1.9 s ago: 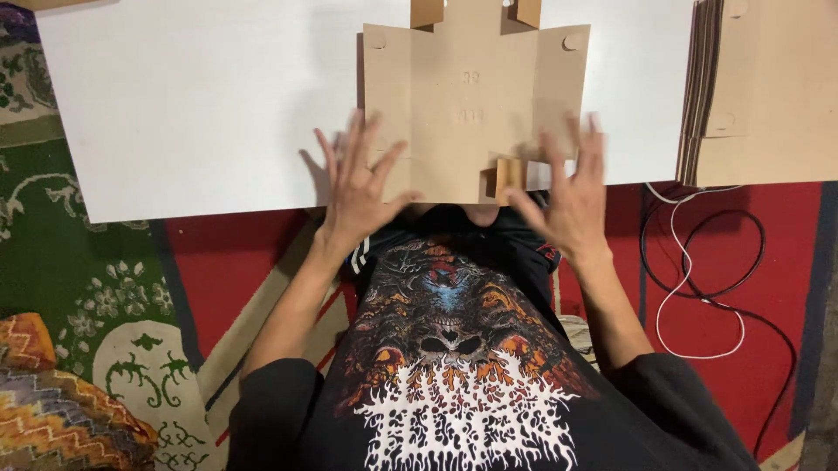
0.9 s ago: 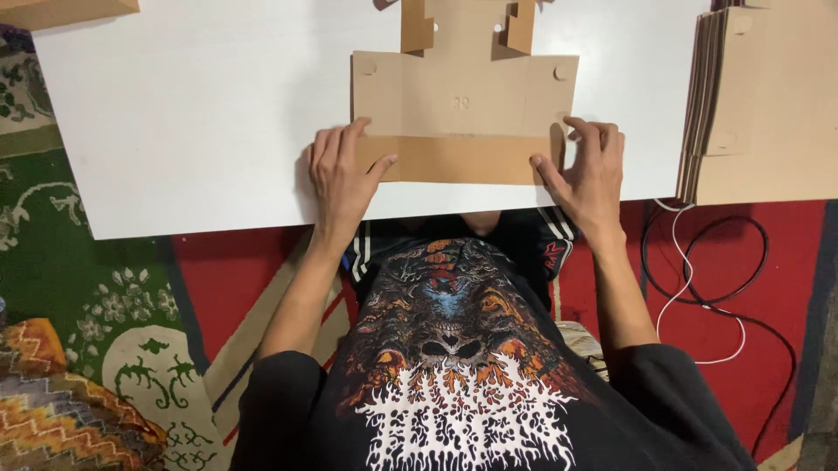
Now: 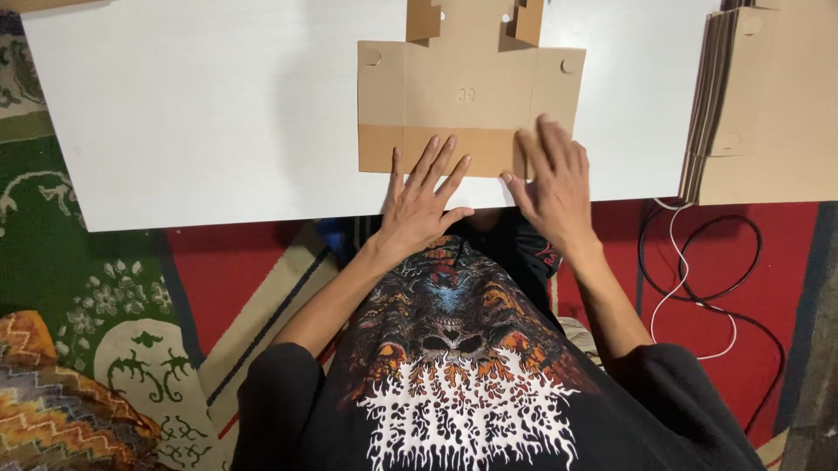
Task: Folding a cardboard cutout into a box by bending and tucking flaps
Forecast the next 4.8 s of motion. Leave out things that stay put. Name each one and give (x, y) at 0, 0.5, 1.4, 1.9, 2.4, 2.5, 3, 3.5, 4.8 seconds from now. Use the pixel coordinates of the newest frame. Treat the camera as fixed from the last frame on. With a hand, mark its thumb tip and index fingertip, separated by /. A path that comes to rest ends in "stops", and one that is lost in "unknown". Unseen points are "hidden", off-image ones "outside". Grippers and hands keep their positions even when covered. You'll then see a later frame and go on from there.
brown cardboard box cutout: (467, 89) (467, 99) (464, 114) (455, 111) (445, 111) (443, 114) (443, 117) (441, 114) (432, 112)
left hand: (477, 210)/(471, 158) (378, 184)/(385, 171) (394, 177)/(408, 130) (521, 225)/(529, 173) (473, 191)/(483, 157) (470, 195)/(478, 159) (464, 204)/(477, 177) (464, 207)/(479, 179) (479, 193)/(493, 161)
right hand: (504, 174)/(520, 132) (547, 200)/(544, 172) (528, 188)/(523, 157) (518, 173)/(529, 122) (519, 211)/(529, 165) (520, 210)/(525, 172) (509, 185)/(503, 182) (499, 184)/(493, 182) (493, 195)/(500, 182)

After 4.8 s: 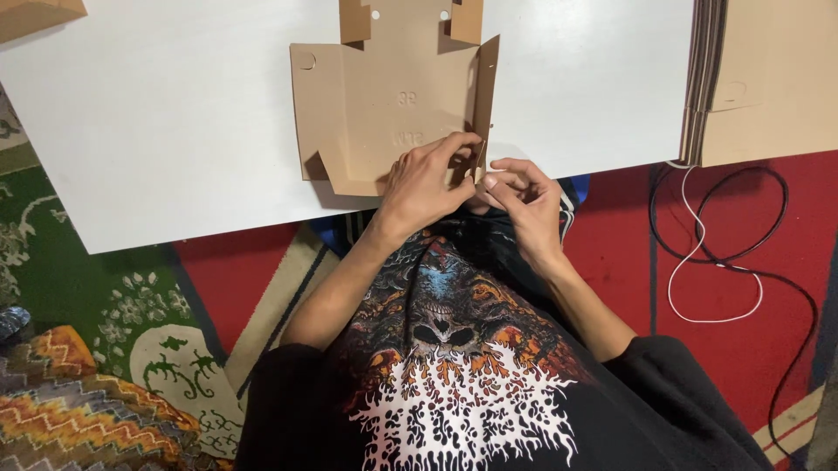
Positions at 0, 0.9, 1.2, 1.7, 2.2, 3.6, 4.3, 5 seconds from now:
brown cardboard box cutout: (407, 94) (411, 97) (415, 98) (424, 111) (457, 102) (462, 109) stops
left hand: (468, 179)/(481, 142) (465, 192)/(463, 103) (466, 185)/(473, 119) (433, 181)/(459, 158) (339, 162)/(329, 145) (405, 196)/(400, 220) (424, 194)/(420, 216) (402, 198)/(414, 218)
right hand: (485, 179)/(491, 164) (478, 186)/(484, 172) (476, 186)/(481, 177) (484, 191)/(508, 212) (538, 175)/(551, 185) (426, 215)/(428, 182) (432, 220)/(439, 204) (424, 217)/(419, 205)

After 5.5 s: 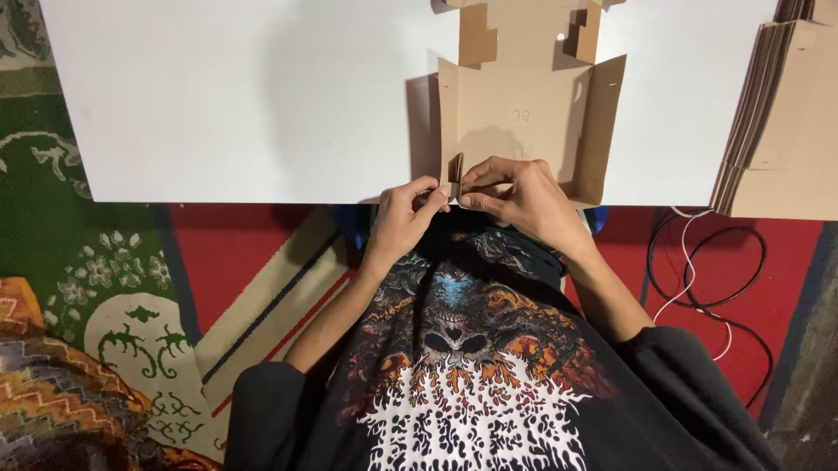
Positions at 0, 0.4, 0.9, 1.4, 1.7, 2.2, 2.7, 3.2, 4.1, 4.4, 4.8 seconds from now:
brown cardboard box cutout: (521, 109) (520, 110) (516, 111) (513, 113) (514, 113) (513, 113) (507, 113) (504, 118) stops
left hand: (446, 188)/(448, 200) (440, 181)/(440, 198) (439, 182)/(441, 200) (434, 184)/(427, 202) (443, 186)/(436, 202) (449, 184)/(440, 201) (436, 184)/(428, 200) (433, 188)/(423, 207) (419, 190)/(419, 211) (421, 189)/(420, 185) (428, 196)/(423, 187)
right hand: (460, 208)/(460, 187) (457, 205)/(457, 185) (451, 206)/(452, 185) (444, 212)/(448, 189) (457, 203)/(458, 204) (460, 196)/(464, 202) (452, 192)/(450, 194) (441, 200)/(442, 199) (433, 197)/(439, 196) stops

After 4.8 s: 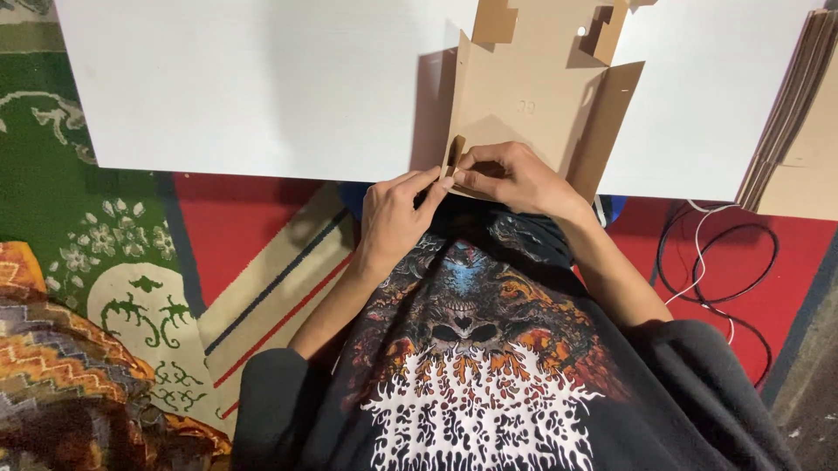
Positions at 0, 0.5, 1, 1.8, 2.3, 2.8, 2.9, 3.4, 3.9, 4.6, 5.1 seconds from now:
brown cardboard box cutout: (528, 101) (526, 102) (527, 103) (530, 98) (526, 97) (528, 80) (528, 79) (534, 55) stops
left hand: (450, 178)/(444, 169) (449, 168)/(442, 176) (449, 173)/(430, 188) (452, 171)/(431, 194) (461, 136)/(438, 148) (460, 77)/(442, 91) (459, 78)/(440, 94) (451, 78)/(438, 95) (448, 76)/(449, 88) (443, 79)/(450, 95) (453, 87)/(447, 93)
right hand: (455, 174)/(457, 182) (454, 179)/(456, 180) (468, 175)/(465, 168) (490, 176)/(496, 157) (508, 175)/(511, 157) (468, 17)/(480, 2) (476, 6)/outside (455, 87)/(472, 50) (463, 94)/(471, 92) stops

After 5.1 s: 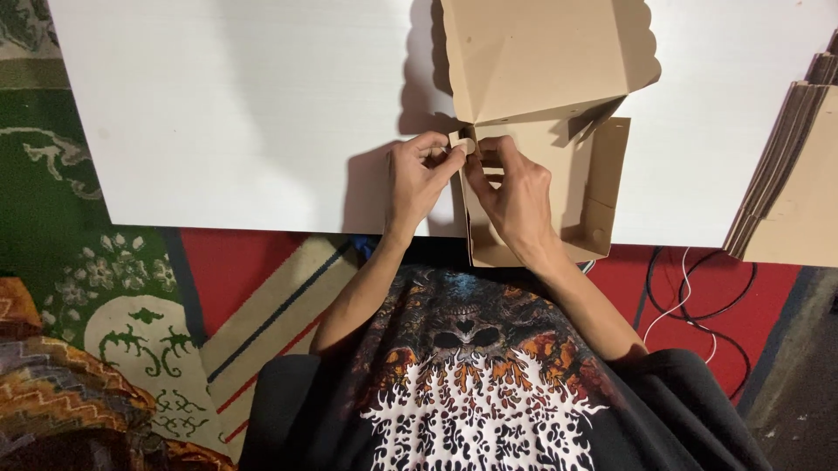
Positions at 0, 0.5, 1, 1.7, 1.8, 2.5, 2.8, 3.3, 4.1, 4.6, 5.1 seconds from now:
brown cardboard box cutout: (545, 128) (538, 128) (537, 129) (531, 130) (529, 129) (525, 129) (520, 127) (515, 127) (514, 125) (510, 131) (520, 130)
left hand: (463, 150)/(456, 154) (459, 149)/(457, 156) (463, 150)/(459, 153) (427, 147)/(447, 165) (437, 154)/(448, 161) (447, 158)/(441, 139) (443, 165)/(445, 140) (427, 174)/(438, 129) (406, 196)/(430, 119) (407, 199)/(418, 127) (395, 200)/(413, 113)
right hand: (473, 161)/(480, 152) (479, 151)/(477, 162) (467, 160)/(477, 162) (476, 154)/(474, 162) (467, 151)/(470, 153) (460, 151)/(455, 152) (455, 160)/(446, 148) (480, 162)/(444, 142) (515, 172)/(475, 119) (500, 179)/(463, 122) (512, 153)/(473, 110)

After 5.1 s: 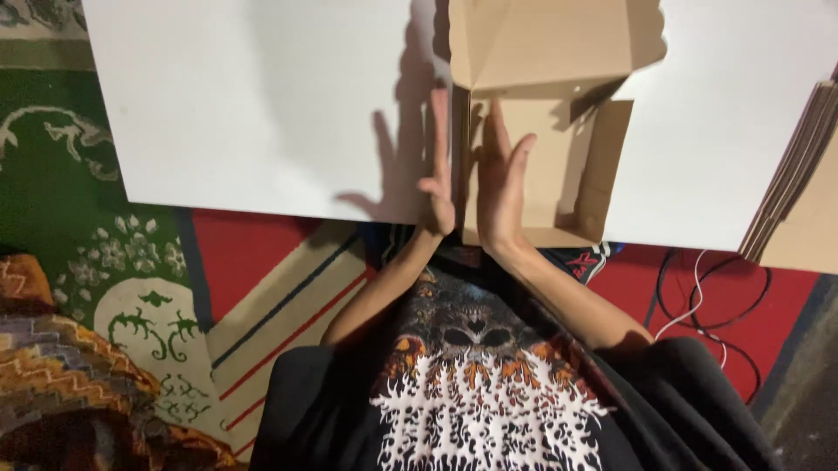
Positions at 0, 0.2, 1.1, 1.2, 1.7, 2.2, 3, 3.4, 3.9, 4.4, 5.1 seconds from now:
brown cardboard box cutout: (542, 115) (542, 110) (538, 104) (544, 104) (541, 105) (549, 100) (542, 100) (548, 106) (554, 107) (550, 99) (502, 109)
left hand: (412, 182)/(432, 96) (384, 193)/(411, 103) (417, 187)/(419, 96) (395, 186)/(400, 97) (374, 179)/(406, 98) (369, 196)/(414, 98) (343, 187)/(390, 92) (380, 187)/(411, 87) (385, 197)/(420, 111) (485, 163)/(461, 101) (434, 159)/(427, 125)
right hand: (532, 138)/(492, 96) (504, 139)/(483, 100) (510, 131)/(491, 96) (490, 130)/(471, 100) (517, 131)/(492, 93) (493, 145)/(473, 112) (511, 136)/(487, 98) (522, 138)/(498, 96) (534, 141)/(511, 99) (515, 135)/(489, 96) (564, 139)/(578, 141)

